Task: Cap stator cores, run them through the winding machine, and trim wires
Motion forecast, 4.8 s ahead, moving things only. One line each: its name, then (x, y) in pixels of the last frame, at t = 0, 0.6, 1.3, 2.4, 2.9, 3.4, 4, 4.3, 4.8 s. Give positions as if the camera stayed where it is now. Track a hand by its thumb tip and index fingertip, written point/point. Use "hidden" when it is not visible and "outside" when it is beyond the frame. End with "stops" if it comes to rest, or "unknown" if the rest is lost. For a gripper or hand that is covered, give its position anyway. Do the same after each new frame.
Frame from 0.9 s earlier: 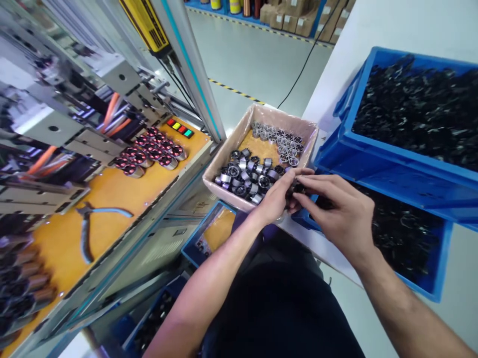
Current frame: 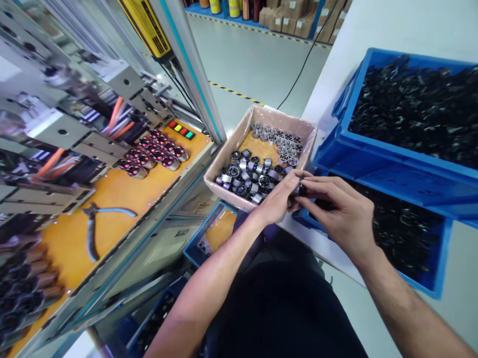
steel stator core: (296, 190) (232, 160) hidden hidden hidden hidden hidden hidden hidden
steel stator core: hidden hidden (289, 181) (296, 191) (293, 174) (294, 181) (292, 183) (295, 186) (295, 186)
black plastic end cap: (302, 189) (234, 156) hidden hidden hidden hidden hidden hidden hidden
black plastic end cap: hidden hidden (336, 198) (300, 192) (291, 181) hidden hidden hidden hidden
black plastic end cap: hidden hidden hidden hidden (388, 114) (311, 183) (300, 183) stops
left hand: (302, 173)/(313, 181) (240, 163)/(239, 152) (284, 152)/(298, 182) (306, 174)/(307, 192) (297, 161)/(304, 167) (298, 162)/(306, 178) (299, 167)/(311, 176) (299, 168)/(313, 178) (301, 174)/(309, 178)
right hand: (299, 196)/(298, 186) (331, 212)/(330, 206) (328, 201)/(335, 200) (331, 177)/(328, 170) (376, 125)/(374, 114) (306, 191)/(307, 169) (296, 192)/(301, 177) (299, 193)/(300, 178) (299, 196)/(298, 180)

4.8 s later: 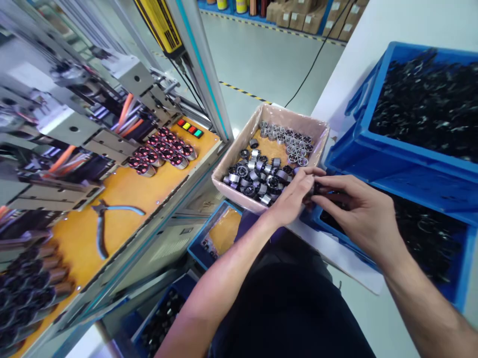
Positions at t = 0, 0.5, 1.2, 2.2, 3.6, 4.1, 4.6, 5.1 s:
steel stator core: (309, 189) (243, 158) hidden hidden hidden hidden hidden hidden
steel stator core: hidden hidden hidden (300, 199) (301, 191) (300, 199) (301, 191) (302, 183)
black plastic end cap: (315, 189) (247, 156) hidden hidden hidden hidden hidden hidden
black plastic end cap: hidden hidden (356, 210) (331, 184) hidden hidden hidden hidden
black plastic end cap: hidden hidden hidden hidden (408, 126) (316, 183) (316, 185) hidden
left hand: (318, 177)/(324, 180) (245, 163)/(247, 156) (291, 160)/(290, 151) (315, 161)/(315, 177) (313, 159)/(319, 170) (312, 164)/(321, 176) (316, 168)/(331, 175) (281, 179)/(278, 164)
right hand: (314, 199)/(313, 183) (341, 219)/(335, 209) (356, 214)/(347, 208) (338, 185)/(336, 188) (399, 130)/(406, 128) (311, 193)/(317, 175) (315, 194)/(313, 179) (342, 199)/(339, 195)

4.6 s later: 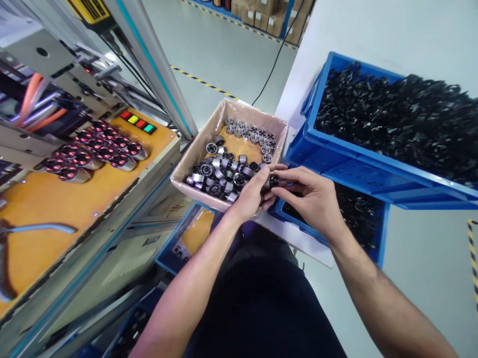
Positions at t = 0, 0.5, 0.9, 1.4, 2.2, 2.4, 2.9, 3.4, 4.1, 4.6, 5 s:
steel stator core: (262, 187) (262, 180) (263, 174) (263, 180) (272, 190) (269, 185) (271, 172) (264, 180) (267, 182) (271, 184) hidden
black plastic end cap: hidden hidden (303, 200) (297, 188) (276, 189) hidden hidden hidden hidden hidden hidden
black plastic end cap: hidden hidden hidden hidden hidden hidden (356, 139) (290, 174) (273, 180) (276, 183) hidden
left hand: (272, 165)/(287, 170) (244, 176)/(240, 162) (262, 163)/(265, 165) (263, 155)/(273, 180) (275, 169)/(283, 189) (271, 167)/(277, 189) (272, 158)/(277, 166) (268, 159)/(275, 173) (270, 163)/(284, 175) (268, 171)/(276, 173) (259, 155)/(257, 152)
right hand: (273, 189)/(270, 175) (299, 192)/(297, 188) (301, 202)/(297, 199) (292, 195)/(297, 193) (295, 182)/(293, 175) (356, 128)/(351, 125) (350, 146)/(352, 137) (288, 177)/(292, 153) (272, 188)/(272, 175) (275, 191)/(273, 177) (292, 209)/(288, 206)

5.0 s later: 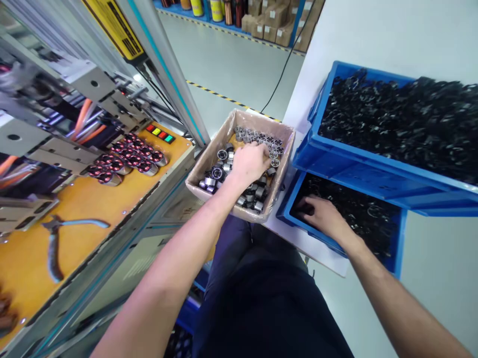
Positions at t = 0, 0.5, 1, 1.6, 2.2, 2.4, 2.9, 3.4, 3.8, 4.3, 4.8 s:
steel stator core: hidden hidden (261, 152) (272, 180) (269, 186) (271, 189) (272, 188) (278, 181) (271, 182) (271, 184) (272, 187)
steel stator core: hidden hidden (258, 166) (267, 195) (267, 198) hidden hidden hidden (266, 197) (266, 198) hidden
black plastic end cap: hidden (306, 195) (307, 192) (285, 183) (275, 185) (276, 187) hidden hidden hidden hidden hidden
black plastic end cap: hidden hidden hidden hidden hidden hidden hidden (386, 134) (282, 178) (277, 182) (277, 186)
left hand: (266, 160)/(264, 157) (275, 165)/(273, 156) (258, 140)/(267, 148) (272, 163)/(277, 176) (274, 170)/(289, 177) (276, 170)/(294, 180) (275, 168)/(280, 192) (282, 168)/(284, 177) (274, 163)/(282, 177) (274, 167)/(286, 175) (271, 167)/(290, 179)
right hand: (300, 214)/(297, 210) (304, 199)/(297, 193) (302, 195)/(307, 196) (282, 191)/(286, 187) (277, 191)/(274, 182) (275, 193)/(272, 187) (389, 143)/(389, 138) (379, 139)/(390, 137) (284, 183)/(290, 176) (274, 189)/(276, 177) (273, 193)/(276, 181)

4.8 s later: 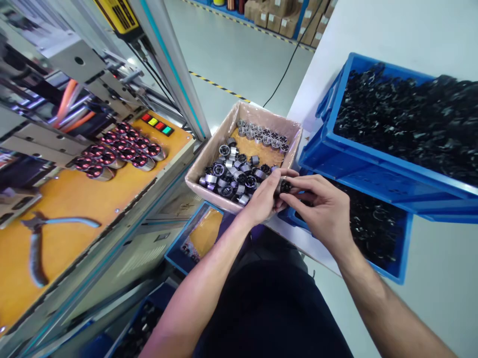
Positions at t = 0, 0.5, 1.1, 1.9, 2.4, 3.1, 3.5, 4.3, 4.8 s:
steel stator core: hidden hidden (267, 172) (263, 174) (277, 177) (282, 180) (278, 182) (277, 184) (284, 187)
black plastic end cap: hidden hidden hidden hidden hidden hidden (355, 206) (286, 183) (288, 187)
left hand: (281, 166)/(297, 178) (279, 178)/(285, 180) (279, 168)/(277, 162) (265, 149)/(276, 171) (270, 149)/(283, 179) (285, 167)/(281, 176) (284, 160)/(286, 185) (282, 167)/(289, 177) (289, 172)/(298, 183)
right hand: (281, 194)/(284, 181) (286, 200)/(285, 186) (339, 220)/(353, 206) (330, 219)/(361, 201) (313, 208)/(339, 196) (342, 203)/(341, 196) (349, 204)/(348, 202) (293, 184)/(284, 174) (289, 186)/(281, 186)

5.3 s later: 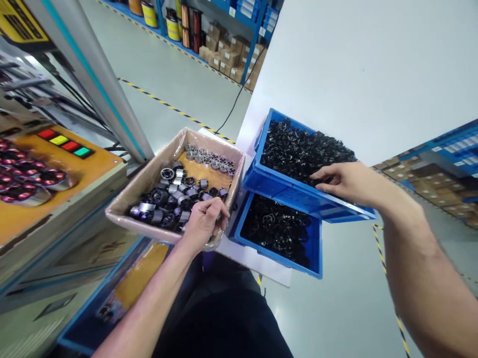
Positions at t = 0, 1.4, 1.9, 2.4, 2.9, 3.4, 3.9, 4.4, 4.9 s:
steel stator core: (219, 214) (214, 210) (218, 211) (215, 220) (182, 205) hidden hidden hidden hidden
steel stator core: hidden hidden hidden hidden hidden hidden hidden (217, 183) (223, 215)
steel stator core: hidden hidden hidden hidden hidden hidden hidden (212, 197) (214, 235)
black plastic end cap: (314, 181) (221, 209) (222, 210) (218, 220) (188, 206) hidden hidden hidden hidden
black plastic end cap: hidden hidden hidden hidden hidden hidden (272, 227) (259, 207) (229, 214)
left hand: (224, 195)/(225, 216) (215, 189)/(229, 202) (217, 194)/(234, 201) (217, 195)/(234, 202) (197, 201)/(195, 200) (199, 160)/(196, 152) (200, 159)/(195, 150) (213, 176)/(220, 182) (225, 198)/(237, 204)
right hand: (314, 183)/(310, 178) (225, 216)/(218, 205) (220, 219)/(220, 203) (208, 229)/(218, 215) (250, 220)/(252, 205) (271, 228)/(266, 219) (272, 228)/(275, 228) (260, 211)/(259, 202) (233, 221)/(230, 212)

